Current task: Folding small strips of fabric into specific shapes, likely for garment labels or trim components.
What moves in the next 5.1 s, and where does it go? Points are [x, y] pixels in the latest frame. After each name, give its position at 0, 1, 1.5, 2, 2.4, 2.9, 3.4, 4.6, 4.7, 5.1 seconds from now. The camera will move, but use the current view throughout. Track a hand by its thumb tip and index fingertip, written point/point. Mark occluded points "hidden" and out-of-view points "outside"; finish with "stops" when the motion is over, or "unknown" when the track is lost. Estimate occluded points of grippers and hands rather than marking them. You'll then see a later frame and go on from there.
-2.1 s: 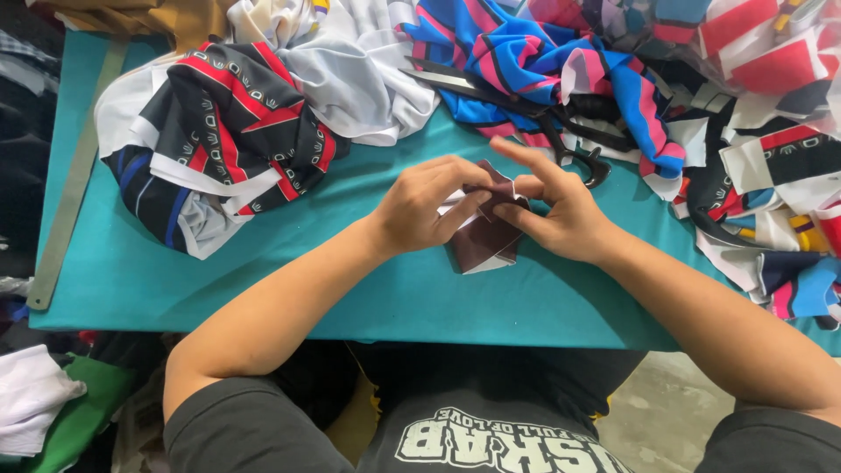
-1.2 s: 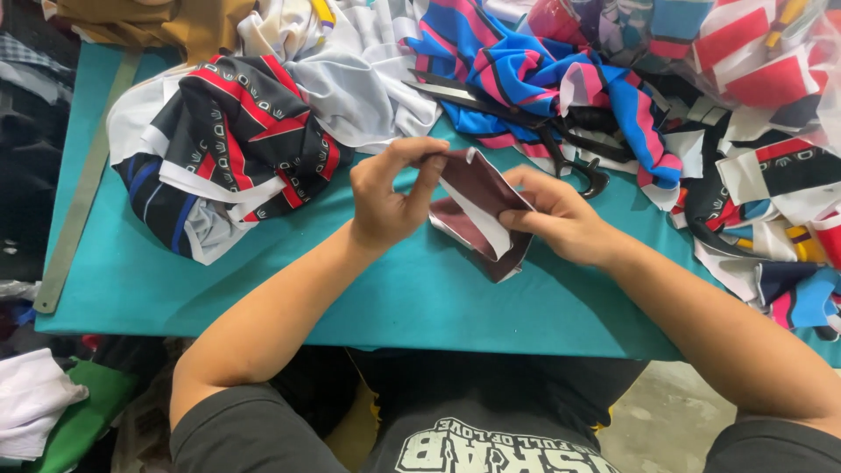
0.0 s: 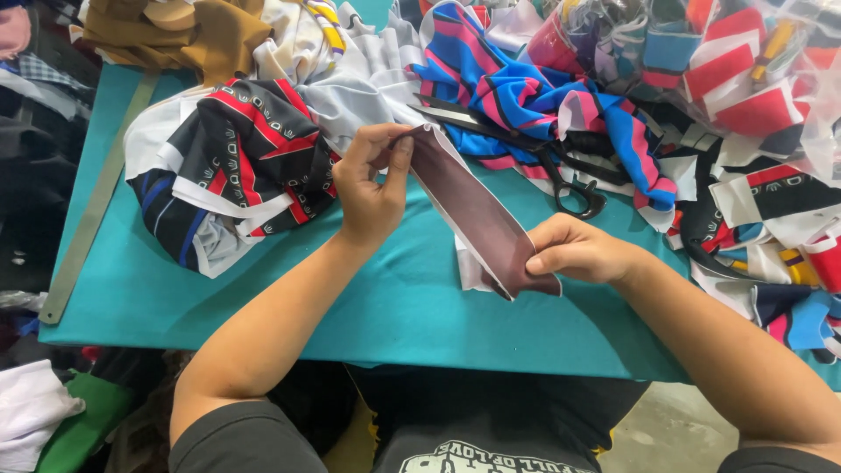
maroon and white fabric strip: [481, 221] [478, 208] [507, 234] [513, 223] [521, 224] [512, 235] [503, 240] [498, 234] stops
left hand: [403, 138]/[407, 132] [382, 125]/[388, 121] [474, 225]/[498, 176] [447, 207]/[471, 205] [455, 197]/[464, 203] [500, 246]/[509, 218] [488, 248]/[485, 244] [487, 231]/[477, 228] [487, 230]/[478, 225] [475, 225]/[504, 213]
right hand: [526, 263]/[507, 278] [531, 254]/[531, 282] [524, 247]/[549, 274] [521, 244]/[518, 249] [521, 242]/[510, 244] [508, 255]/[505, 262] [513, 255]/[505, 260] [508, 236]/[502, 224] [509, 235]/[504, 220] [513, 229]/[506, 203]

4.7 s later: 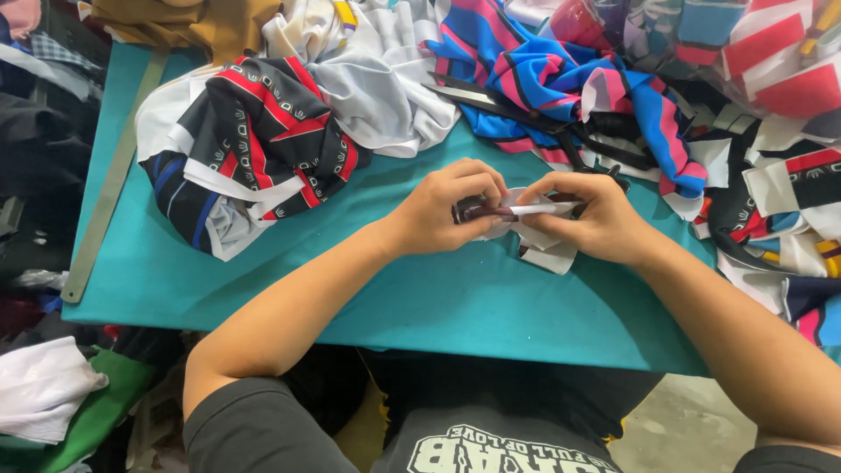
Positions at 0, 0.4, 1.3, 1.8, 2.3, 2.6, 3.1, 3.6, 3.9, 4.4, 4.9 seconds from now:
maroon and white fabric strip: [513, 217] [510, 222] [517, 226] [517, 221] [501, 200] [493, 184] [465, 168] [503, 214] [504, 217] stops
left hand: [502, 216]/[493, 210] [490, 210]/[520, 198] [484, 210]/[527, 205] [498, 212]/[514, 167] [454, 174]/[460, 173] [423, 151]/[424, 165] [506, 220]/[507, 228] [498, 223]/[504, 225] [497, 223]/[505, 222] [498, 220]/[505, 220] [497, 210]/[505, 212]
right hand: [525, 221]/[520, 205] [529, 214]/[522, 187] [532, 199]/[532, 208] [531, 203]/[526, 195] [531, 214]/[527, 178] [544, 196]/[539, 190] [529, 218]/[517, 214] [579, 215]/[594, 197] [592, 198]/[559, 166] [639, 222]/[602, 193] [605, 190]/[583, 196]

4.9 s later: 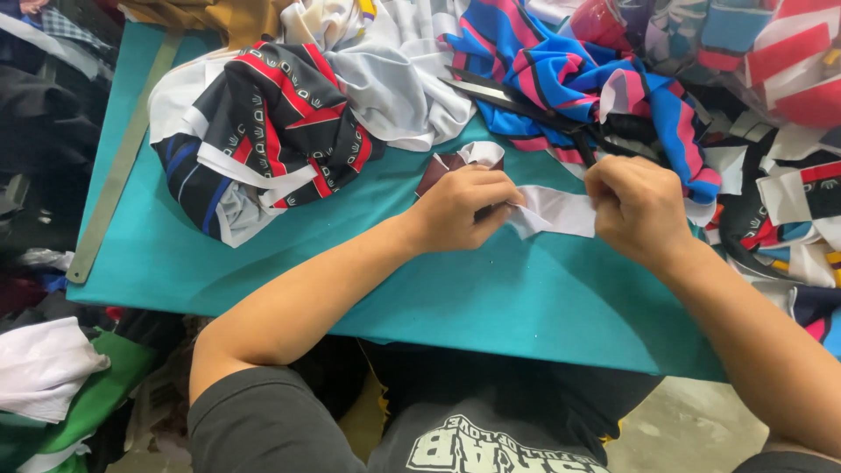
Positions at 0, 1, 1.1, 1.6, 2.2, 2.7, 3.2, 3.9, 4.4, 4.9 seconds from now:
maroon and white fabric strip: [523, 210] [520, 203] [518, 199] [517, 189] [518, 167] [536, 173] [532, 170] [538, 169] [530, 157] [559, 156]
left hand: [510, 204]/[518, 206] [510, 201]/[518, 206] [507, 201]/[518, 208] [489, 184]/[507, 191] [507, 193]/[528, 199] [569, 177]/[554, 189] [560, 174]/[549, 186] [472, 207]/[459, 216] [357, 194]/[348, 199] [386, 201]/[386, 199]
right hand: [619, 189]/[596, 194] [558, 189]/[552, 162] [551, 197]/[544, 176] [570, 200]/[569, 179] [571, 174]/[573, 162] [571, 176]/[572, 169] [564, 185]/[569, 170] [655, 131]/[647, 132] [713, 103]/[711, 99] [742, 91]/[735, 93]

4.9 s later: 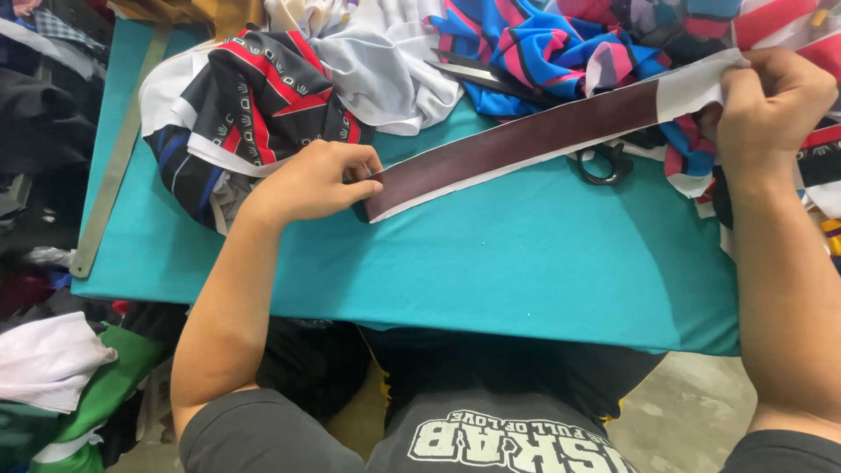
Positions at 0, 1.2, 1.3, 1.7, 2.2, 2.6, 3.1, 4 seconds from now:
maroon and white fabric strip: [547, 137] [556, 139] [552, 141] [546, 126] [544, 143] [562, 139] [575, 151] [508, 175]
left hand: [376, 187]/[376, 185] [455, 183]/[456, 181] [487, 187]/[487, 188] [566, 195]/[590, 168] [501, 176]/[517, 146] [408, 201]/[395, 186] [414, 204]/[406, 194] [407, 184]/[412, 187]
right hand: [730, 65]/[724, 67] [711, 63]/[711, 72] [703, 70]/[705, 76] [661, 91]/[654, 98] [690, 86]/[678, 83] [738, 70]/[748, 66] [755, 79]/[766, 76] [427, 194]/[427, 189]

